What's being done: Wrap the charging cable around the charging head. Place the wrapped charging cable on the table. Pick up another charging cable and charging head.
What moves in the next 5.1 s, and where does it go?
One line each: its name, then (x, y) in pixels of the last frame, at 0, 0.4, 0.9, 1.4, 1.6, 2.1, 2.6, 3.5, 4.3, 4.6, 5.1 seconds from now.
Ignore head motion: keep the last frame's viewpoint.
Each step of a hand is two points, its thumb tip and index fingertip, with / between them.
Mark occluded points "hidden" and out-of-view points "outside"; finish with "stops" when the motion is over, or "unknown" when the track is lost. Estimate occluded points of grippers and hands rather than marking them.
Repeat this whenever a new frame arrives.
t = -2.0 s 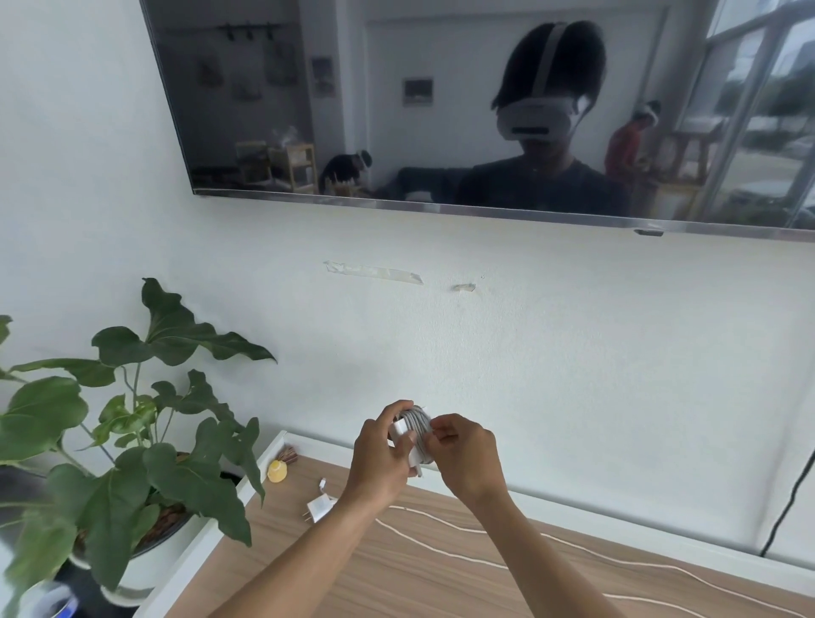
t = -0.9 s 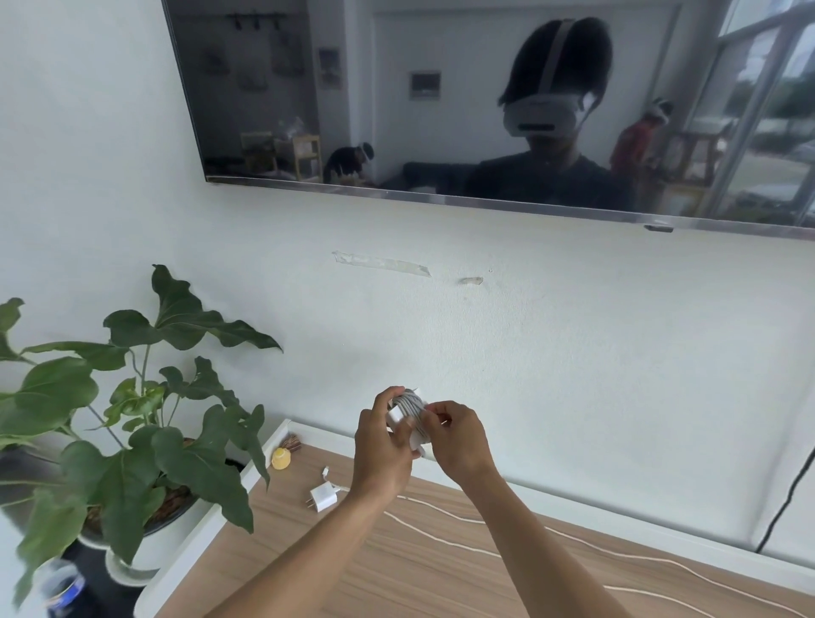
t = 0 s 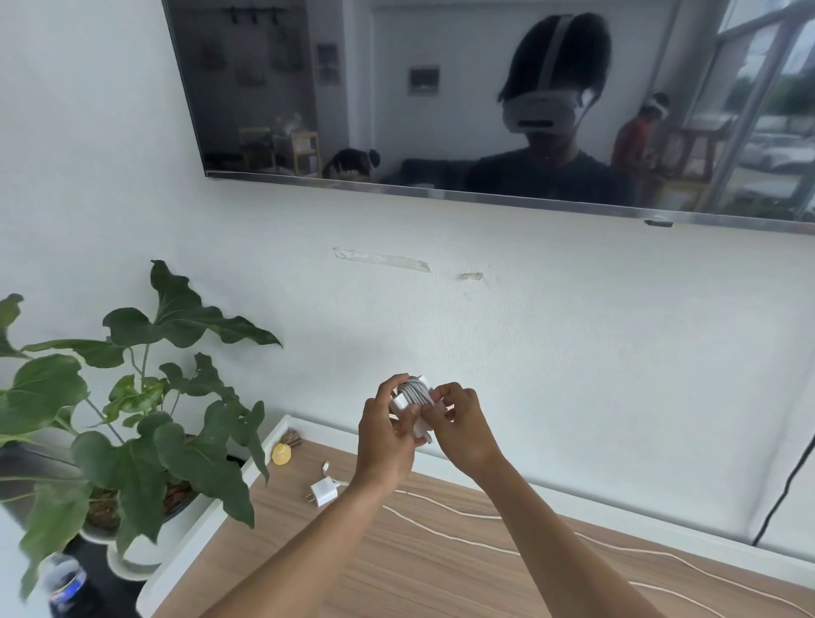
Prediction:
larger white charger with wound cable: (414, 404) (410, 412) (389, 471) (359, 564) (357, 597) (356, 612) stops
small white charger with cable: (325, 491) (325, 491) (325, 491) (325, 491) (325, 491) (325, 491) (325, 491) (325, 491) (401, 494) (519, 497) (669, 495)
left hand: (413, 404)/(412, 376) (408, 411)/(390, 382) (379, 513)/(372, 433) (355, 595)/(355, 538) outside/(351, 573) outside/(350, 589) outside/(343, 567) (328, 513)/(316, 481) (404, 509)/(398, 482) (527, 504)/(521, 486) (727, 504)/(694, 495)
right hand: (425, 407)/(428, 400) (405, 444)/(423, 404) (396, 495)/(396, 445) (371, 593)/(366, 535) outside/(366, 571) outside/(368, 596) outside/(373, 566) (391, 518)/(393, 528) (448, 538)/(450, 515) (525, 524)/(523, 535) outside

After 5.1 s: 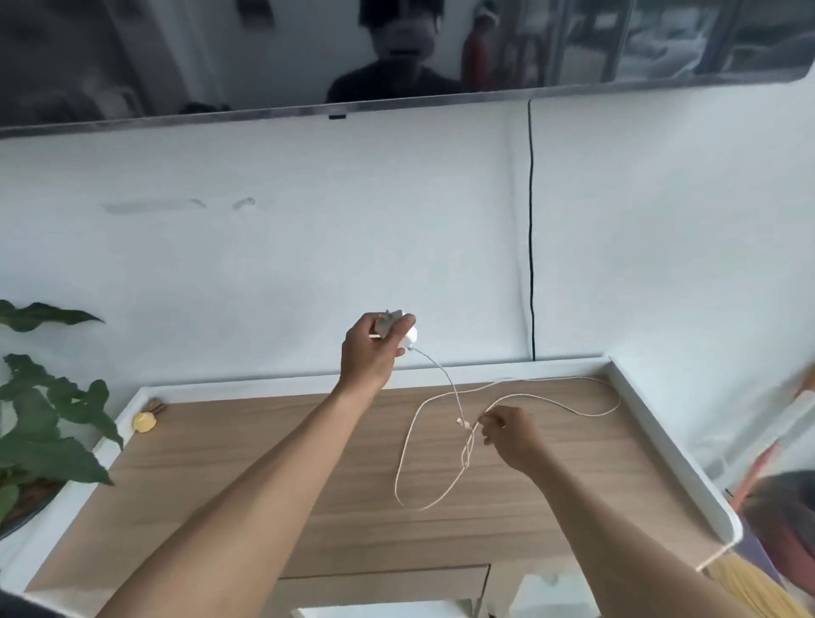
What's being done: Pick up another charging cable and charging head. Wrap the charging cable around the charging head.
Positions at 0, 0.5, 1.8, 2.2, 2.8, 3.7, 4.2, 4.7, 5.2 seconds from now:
small white charger with cable: (400, 330) (478, 327) (473, 354) (491, 366) (487, 431) (464, 367) (495, 382) (479, 412) (473, 375)
left hand: (409, 318)/(400, 321) (495, 323)/(479, 324) (474, 337)/(474, 362) (488, 352)/(495, 369) (495, 425)/(482, 426) (465, 356)/(465, 372) (494, 371)/(506, 376) (484, 403)/(471, 405) (468, 362)/(455, 375)
right hand: (487, 425)/(480, 431) (485, 377)/(479, 394) (498, 388)/(483, 380) (493, 395)/(494, 421) (500, 388)/(502, 405) (482, 401)/(472, 403) (497, 407)/(503, 432) (486, 367)/(488, 382) (478, 355)/(470, 359)

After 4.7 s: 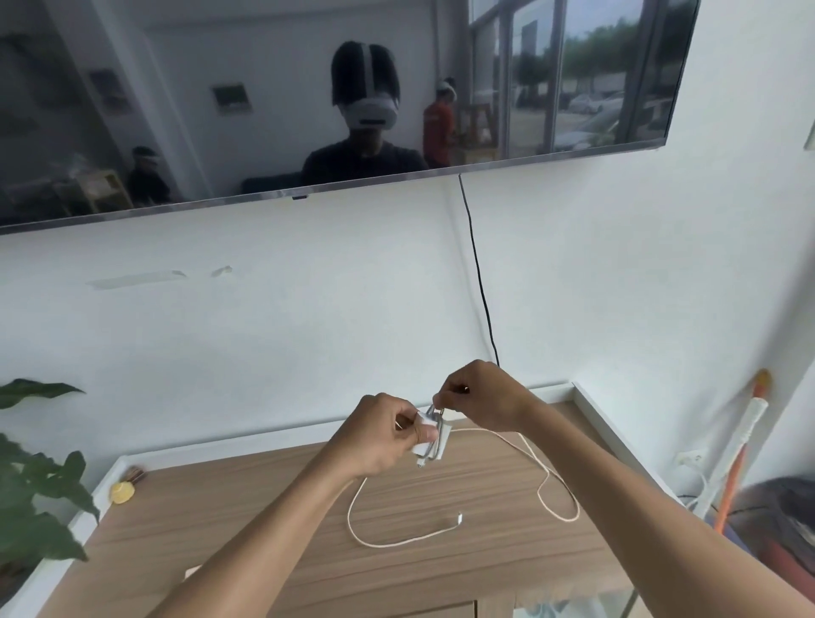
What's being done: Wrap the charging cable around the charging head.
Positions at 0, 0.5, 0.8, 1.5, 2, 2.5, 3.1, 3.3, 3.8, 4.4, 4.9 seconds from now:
small white charger with cable: (433, 437) (424, 404) (428, 401) (425, 406) (424, 379) (428, 364) (416, 386) (425, 392) (426, 388) (420, 370) (422, 392)
left hand: (436, 428)/(426, 432) (420, 393)/(411, 407) (413, 378)/(431, 395) (412, 401)/(421, 389) (416, 379)/(419, 369) (414, 363)/(417, 356) (418, 394)/(414, 379) (420, 398)/(423, 384) (413, 386)/(419, 375) (406, 371)/(406, 367) (426, 395)/(421, 383)
right hand: (436, 396)/(440, 410) (425, 386)/(420, 390) (438, 386)/(423, 384) (433, 382)/(425, 386) (448, 387)/(426, 385) (429, 385)/(428, 406) (437, 382)/(437, 394) (435, 366)/(431, 376) (431, 358)/(426, 370) (421, 400)/(432, 420) (435, 383)/(441, 397)

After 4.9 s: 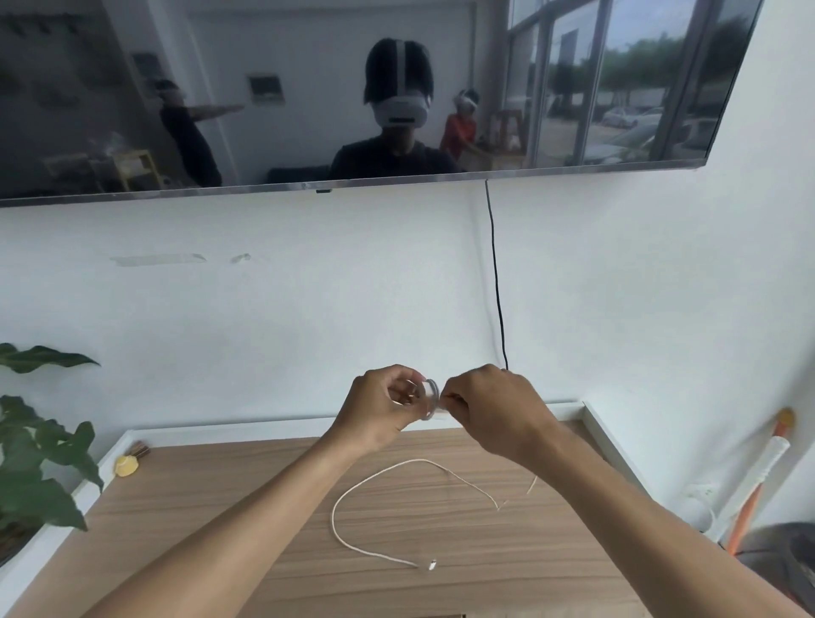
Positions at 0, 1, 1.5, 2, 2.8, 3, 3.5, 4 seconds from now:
small white charger with cable: (429, 399) (445, 365) (425, 383) (436, 414) (442, 384) (439, 380) (431, 393) (448, 420)
left hand: (433, 403)/(429, 390) (424, 361)/(437, 359) (413, 378)/(411, 373) (423, 416)/(429, 402) (426, 384)/(432, 376) (421, 377)/(424, 377) (423, 395)/(422, 384) (434, 414)/(440, 405)
right hand: (444, 392)/(448, 406) (443, 384)/(445, 409) (426, 406)/(428, 417) (444, 364)/(437, 377) (437, 414)/(451, 438) (428, 419)/(446, 445) (449, 395)/(450, 404) (460, 379)/(454, 400)

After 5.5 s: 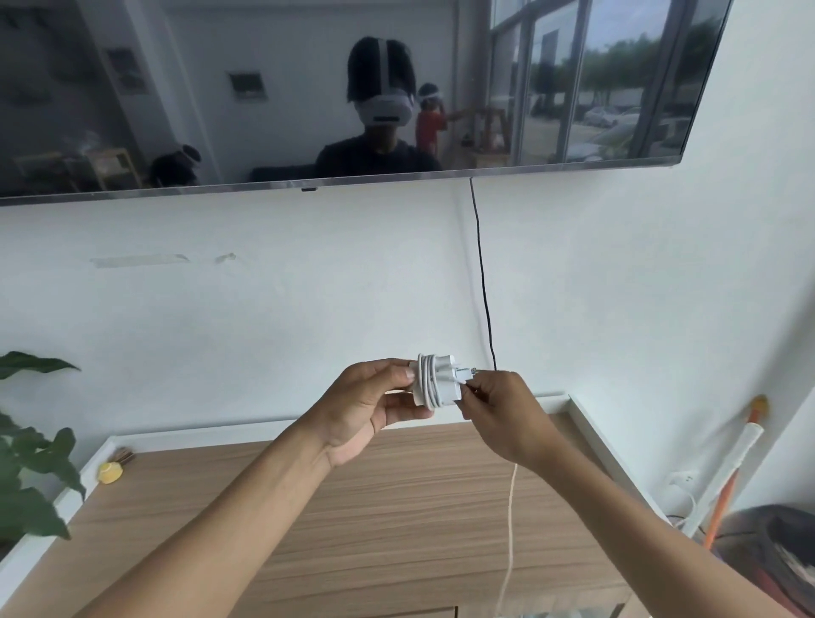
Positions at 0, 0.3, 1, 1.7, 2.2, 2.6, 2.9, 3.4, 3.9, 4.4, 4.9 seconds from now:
small white charger with cable: (437, 381) (426, 369) (427, 418) (392, 392) (411, 428) (418, 414) (419, 404) (444, 455) (421, 403) (411, 448) (423, 463)
left hand: (421, 376)/(434, 378) (407, 366)/(418, 374) (412, 411)/(420, 406) (376, 390)/(375, 385) (401, 422)/(402, 416) (401, 405)/(415, 409) (402, 399)/(408, 405) (434, 447)/(433, 441) (403, 399)/(411, 403) (402, 449)/(399, 434) (407, 459)/(421, 448)
right hand: (461, 389)/(474, 415) (436, 409)/(454, 440) (434, 373)/(435, 392) (408, 406)/(411, 420) (415, 399)/(423, 410) (439, 413)/(443, 443) (437, 432)/(451, 457) (452, 411)/(452, 425) (431, 439)/(437, 462) (452, 460)/(445, 462) (450, 437)/(439, 458)

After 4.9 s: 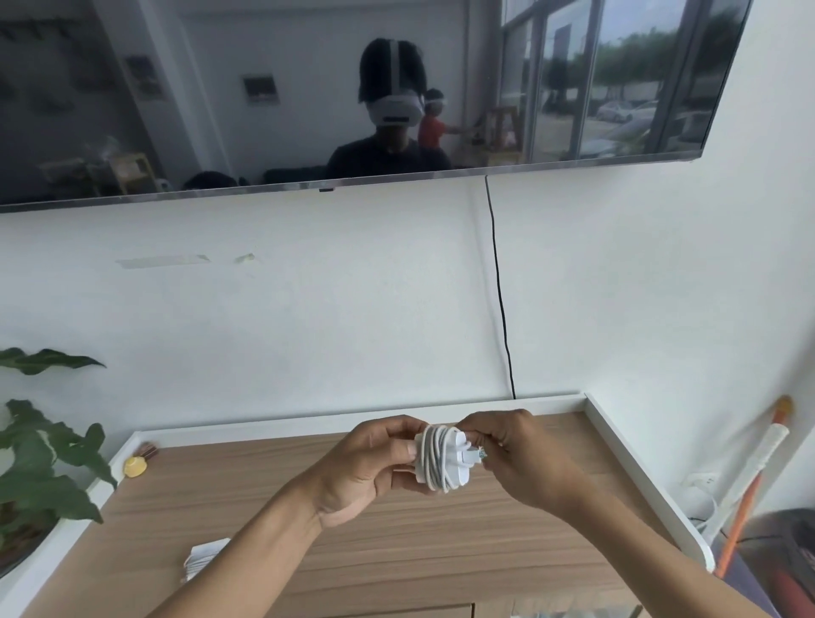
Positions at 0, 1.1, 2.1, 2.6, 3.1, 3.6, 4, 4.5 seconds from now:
small white charger with cable: (443, 457) (470, 420) (480, 394) (471, 386) (452, 380) (451, 379) (442, 380) (447, 375)
left hand: (429, 453)/(441, 443) (464, 431)/(471, 398) (470, 412)/(476, 376) (463, 398)/(465, 368) (450, 390)/(444, 364) (451, 385)/(443, 363) (441, 390)/(437, 365) (449, 382)/(447, 358)
right hand: (469, 433)/(458, 453) (499, 441)/(486, 433) (508, 398)/(509, 389) (502, 391)/(499, 384) (478, 387)/(471, 370) (474, 380)/(469, 370) (466, 377)/(460, 370) (470, 377)/(461, 376)

